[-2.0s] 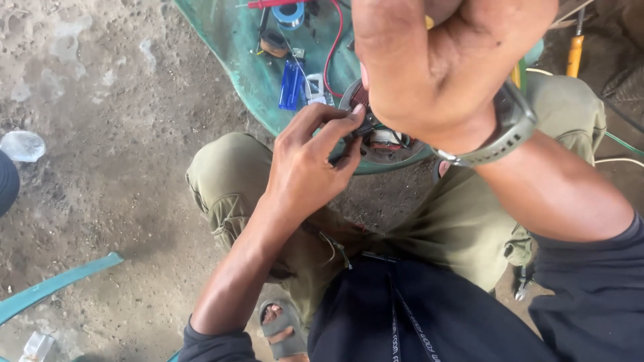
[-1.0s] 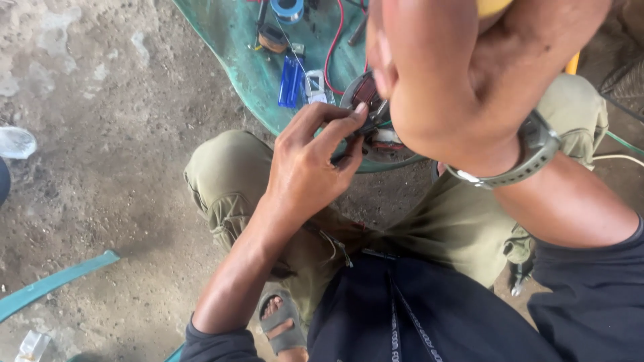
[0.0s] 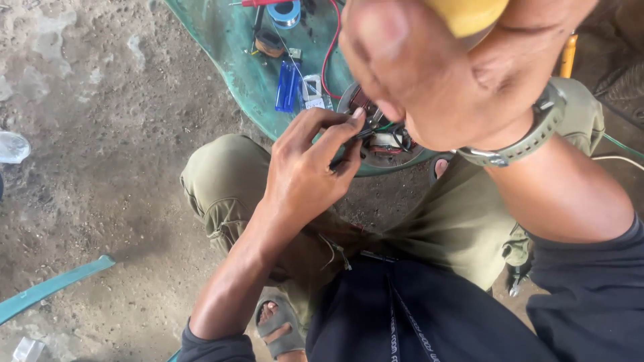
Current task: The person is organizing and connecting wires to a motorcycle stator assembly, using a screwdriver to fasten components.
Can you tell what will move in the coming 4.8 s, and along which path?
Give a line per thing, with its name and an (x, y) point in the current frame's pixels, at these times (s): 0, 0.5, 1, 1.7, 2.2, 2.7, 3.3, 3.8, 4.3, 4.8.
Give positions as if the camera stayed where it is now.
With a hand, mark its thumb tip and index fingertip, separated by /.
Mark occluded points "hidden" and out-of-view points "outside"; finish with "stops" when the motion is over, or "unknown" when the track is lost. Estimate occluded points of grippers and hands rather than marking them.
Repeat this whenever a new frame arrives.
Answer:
yellow and brown handled screwdriver: (453, 25) (480, 35) (443, 44) (433, 89) (421, 80) (401, 66) (417, 83) (424, 95) (423, 87) (359, 60)
round stator assembly with copper coils and cable: (382, 125) (384, 128) (377, 140) (384, 124) (379, 130) (397, 127) stops
left hand: (356, 132)/(361, 117) (356, 131)/(367, 111) (391, 165)/(360, 113) (397, 161)/(358, 112) (398, 158)/(359, 111) (396, 131)/(369, 80) (365, 80)/(351, 69) (360, 70)/(359, 86) (371, 60)/(380, 67) (368, 52)/(411, 23)
right hand: (520, 35)/(415, 81) (416, 59)/(415, 91) outside/(366, 12) (505, 4)/(463, 25) unknown

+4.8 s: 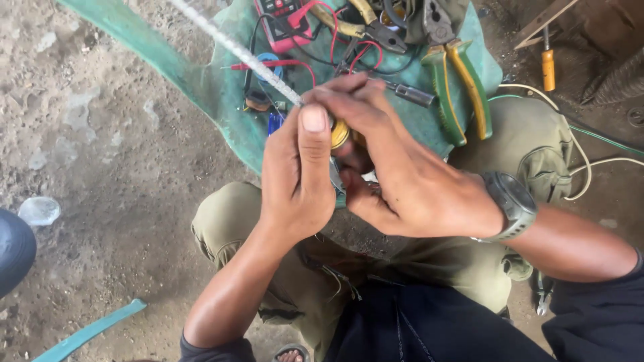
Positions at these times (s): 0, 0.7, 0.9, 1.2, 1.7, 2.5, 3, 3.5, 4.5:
yellow and brown handled screwdriver: (317, 116) (297, 97) (298, 100) (327, 114) (334, 134) (350, 142) (355, 150) (347, 142) (308, 117)
green and yellow handled pliers: (451, 70) (451, 70) (463, 57) (457, 118) (446, 128) (485, 126) (448, 70) (458, 75) (433, 59)
left hand: (316, 113)/(357, 81) (292, 100)/(317, 80) (281, 91)/(322, 96) (307, 103)/(347, 114) (292, 113)/(339, 140) (337, 125)/(329, 156) (344, 130)/(344, 158) (337, 128)/(355, 150) (303, 129)/(330, 103)
right hand: (352, 173)/(324, 96) (436, 124)/(462, 71) (458, 112)/(475, 72) (443, 151)/(465, 102) (440, 148)/(476, 93) (453, 168)/(504, 100) (416, 125)/(401, 79) (427, 113)/(426, 61) (419, 72)/(455, 21)

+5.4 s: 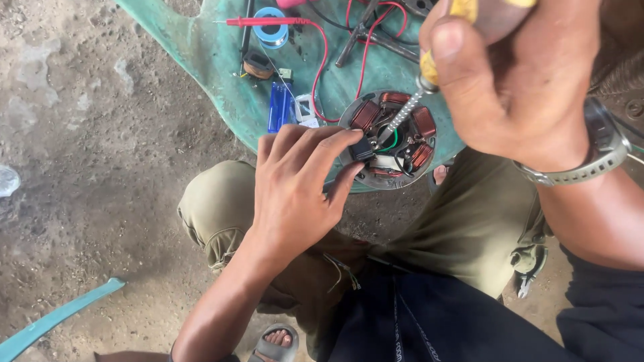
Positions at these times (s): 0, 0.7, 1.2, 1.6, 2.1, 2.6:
yellow and brown handled screwdriver: (431, 78) (432, 121) (438, 97) (440, 93) (443, 89) (445, 85)
round stator assembly with copper coils and cable: (388, 140) (387, 146) (377, 158) (376, 149) (365, 142) (385, 146)
left hand: (360, 159)/(356, 136) (409, 192)/(351, 125) (405, 172)/(352, 138) (404, 172)/(354, 133) (397, 171)/(352, 132) (415, 185)/(346, 131)
right hand: (441, 23)/(481, 4) (434, 133)/(375, 138) (393, 113)/(390, 146) (397, 98)/(400, 141) (388, 157)/(379, 178) (382, 126)/(362, 130)

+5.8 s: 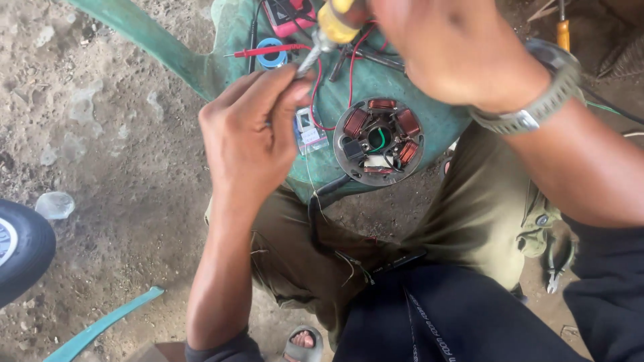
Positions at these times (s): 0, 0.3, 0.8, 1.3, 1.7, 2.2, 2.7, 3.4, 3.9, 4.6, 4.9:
yellow and brown handled screwdriver: (324, 38) (283, 84) (307, 97) stops
round stator assembly with copper coils and cable: (378, 142) (378, 142) (382, 151) (419, 141) (431, 135) (441, 132) (447, 137) (449, 148) (463, 161) (462, 166) (457, 158)
left hand: (302, 87)/(307, 75) (260, 118)/(254, 143) (293, 125)/(283, 129) (313, 147)/(320, 140) (397, 189)/(387, 169) (424, 167)/(404, 170) (417, 168)/(399, 160) (409, 176)/(393, 169) (415, 196)/(395, 186) (399, 201)/(379, 183) (384, 234)/(358, 224)
right hand: (416, 21)/(394, 23) (409, 221)/(380, 105) (392, 191)/(376, 98) (428, 192)/(451, 91) (453, 183)/(459, 84) (473, 171)/(450, 78) (468, 188)/(476, 80) (458, 206)/(487, 88) (473, 221)/(515, 99) (461, 229)/(533, 108) (427, 228)/(505, 116)

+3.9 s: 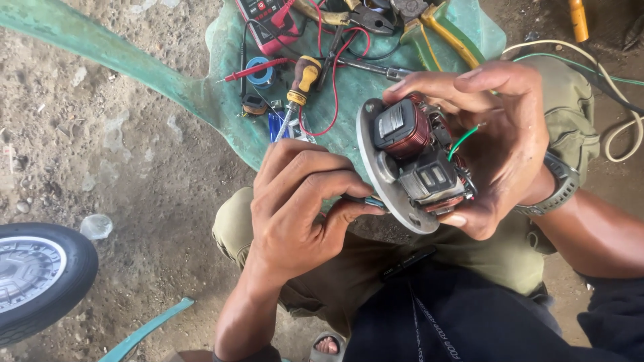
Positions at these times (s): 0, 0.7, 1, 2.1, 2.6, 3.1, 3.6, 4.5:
round stator assembly with copper coils and cable: (415, 161) (416, 166) (409, 158) (399, 174) (407, 172) (404, 173) (402, 174) (390, 154)
left hand: (383, 198)/(364, 189) (371, 203)/(353, 186) (364, 236)/(338, 228) (382, 216)/(377, 208) (395, 215)/(391, 212) (397, 218)/(393, 217) (395, 219)/(391, 216) (357, 215)/(352, 206)
right hand: (447, 218)/(471, 91) (435, 227)/(485, 99) (405, 228)/(458, 111) (405, 233)/(445, 126) (414, 238)/(455, 126) (416, 239)/(454, 126) (416, 237)/(452, 128) (382, 220)/(434, 132)

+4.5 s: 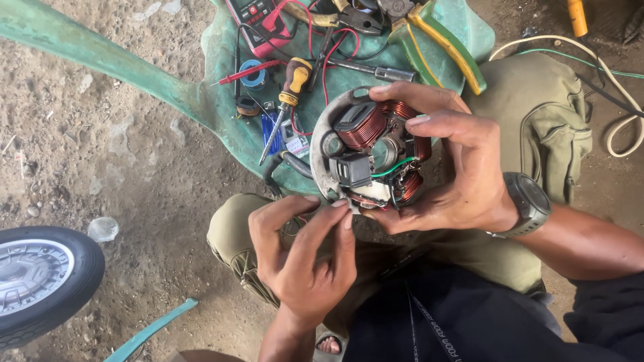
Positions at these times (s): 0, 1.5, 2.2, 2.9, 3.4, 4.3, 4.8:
round stator assembly with copper coils and cable: (369, 150) (368, 155) (369, 158) (384, 185) (368, 147) (329, 140) (333, 136)
left hand: (343, 212)/(337, 203) (344, 209)/(345, 195) (323, 221)/(338, 174) (314, 203)/(323, 158) (321, 117)/(304, 128) (286, 76)/(242, 55) (309, 54)/(284, 29)
right hand: (368, 216)/(412, 127) (357, 222)/(394, 160) (358, 215)/(409, 143) (383, 240)/(445, 177) (351, 182)/(410, 117) (321, 160)/(336, 103) (308, 178)/(340, 97)

